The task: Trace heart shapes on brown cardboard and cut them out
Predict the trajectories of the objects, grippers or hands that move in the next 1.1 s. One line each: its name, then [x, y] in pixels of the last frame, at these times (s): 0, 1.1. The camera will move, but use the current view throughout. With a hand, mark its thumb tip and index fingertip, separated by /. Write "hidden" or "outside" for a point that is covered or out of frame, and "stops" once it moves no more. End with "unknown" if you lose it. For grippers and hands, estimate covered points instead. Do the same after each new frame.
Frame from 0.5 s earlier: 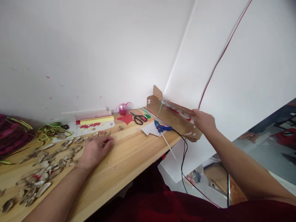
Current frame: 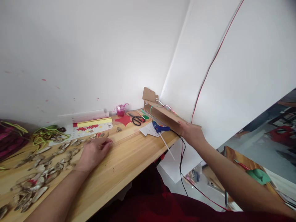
large brown cardboard sheet with traced heart: [166, 115] [172, 88]
left hand: [110, 142]/[110, 144] [122, 132]/[120, 132]
right hand: [184, 127]/[179, 122] [211, 99]/[206, 93]

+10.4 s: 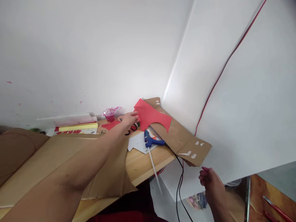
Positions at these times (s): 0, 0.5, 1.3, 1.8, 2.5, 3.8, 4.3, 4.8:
large brown cardboard sheet with traced heart: [58, 162] [58, 162] [58, 162] [58, 162] [58, 162] [58, 162] [77, 164] [67, 162]
red paper sheet with curved cutout: [151, 115] [162, 112] [164, 121] [172, 107] [167, 128] [170, 127] stops
brown cardboard with white patches: [177, 134] [178, 136] [180, 136] [175, 134] [179, 133] [171, 138] stops
left hand: [140, 111]/[139, 112] [158, 100]/[164, 96] [161, 102]/[164, 98] [154, 96]/[155, 91] [153, 108]/[152, 107] [83, 145]/[90, 143] unknown
right hand: [208, 166]/[203, 168] [202, 154]/[201, 162] [200, 153]/[200, 159] [199, 154]/[199, 163] [199, 152]/[201, 166] unknown

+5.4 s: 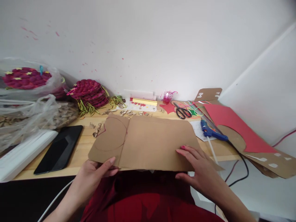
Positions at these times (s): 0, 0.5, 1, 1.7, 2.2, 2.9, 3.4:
left hand: [118, 157]/[118, 154] [117, 162]/[115, 157] [129, 181]/[141, 172] [131, 167]/[142, 157] [132, 168]/[137, 153] [104, 144]/[100, 130] [127, 172]/[130, 153]
right hand: [176, 173]/[177, 152] [157, 142]/[159, 129] [150, 143]/[153, 126] [151, 141]/[152, 126] [150, 137]/[150, 125] stops

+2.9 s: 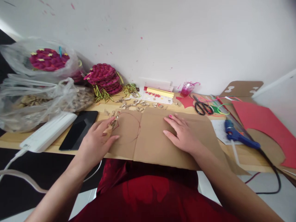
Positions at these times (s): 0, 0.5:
left hand: [118, 133]/[115, 118] [139, 162]/[143, 144]

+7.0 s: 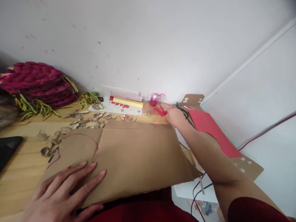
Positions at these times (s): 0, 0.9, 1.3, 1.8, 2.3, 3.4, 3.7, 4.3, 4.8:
cardboard heart template: [166, 109] [133, 145] [114, 172] [112, 172] [113, 173] [113, 173] [114, 172] stops
right hand: [169, 113]/[167, 113] [156, 153]/[151, 153] [140, 186]/[130, 190] [126, 192]/[130, 164] [123, 192]/[125, 161] [123, 193]/[126, 163] stops

